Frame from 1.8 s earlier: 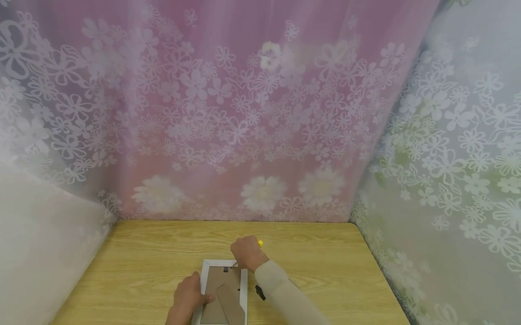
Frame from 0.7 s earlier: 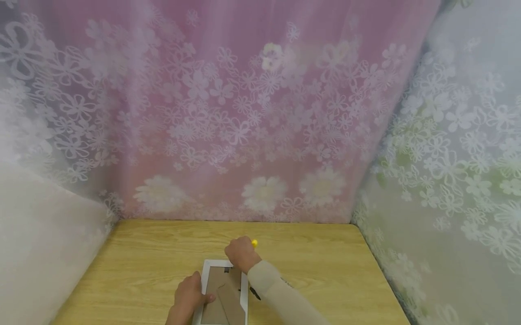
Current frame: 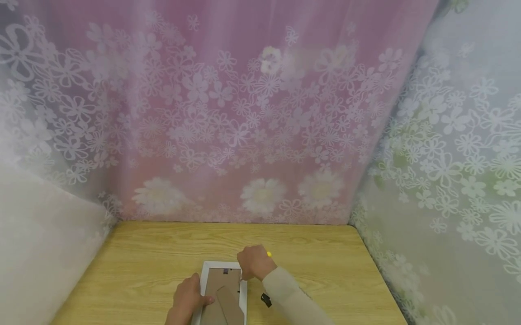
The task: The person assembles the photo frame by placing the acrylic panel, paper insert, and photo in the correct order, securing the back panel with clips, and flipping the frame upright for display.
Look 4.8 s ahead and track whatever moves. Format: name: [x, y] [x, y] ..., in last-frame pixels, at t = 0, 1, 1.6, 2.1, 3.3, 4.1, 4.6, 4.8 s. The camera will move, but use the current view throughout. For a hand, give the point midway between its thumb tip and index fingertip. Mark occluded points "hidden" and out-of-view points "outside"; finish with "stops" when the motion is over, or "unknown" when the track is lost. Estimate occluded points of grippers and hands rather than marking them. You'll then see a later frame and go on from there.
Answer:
yellow-handled screwdriver: [256, 265] [252, 271] [243, 272] [248, 272] [319, 280] [324, 280] [327, 283] [327, 283]
right hand: [253, 272] [251, 277] [243, 277] [248, 279] [319, 279] [327, 277] [331, 269] [331, 265]

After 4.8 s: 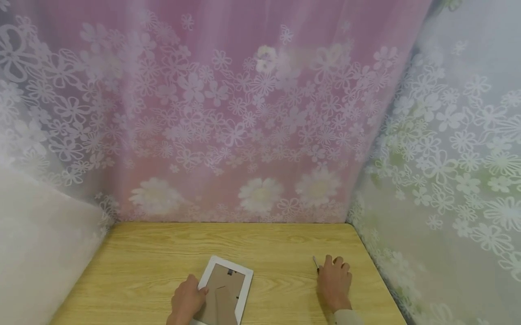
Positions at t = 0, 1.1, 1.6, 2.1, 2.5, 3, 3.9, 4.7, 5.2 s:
white photo frame: [221, 292] [234, 290] [247, 289] [258, 293] [256, 297] [254, 295] [249, 291] stops
left hand: [210, 287] [241, 278] [257, 282] [268, 288] [268, 290] [237, 280] [234, 288] stops
right hand: [329, 263] [278, 264] [265, 256] [262, 262] [267, 265] [274, 263] [275, 264] [275, 276] [273, 273]

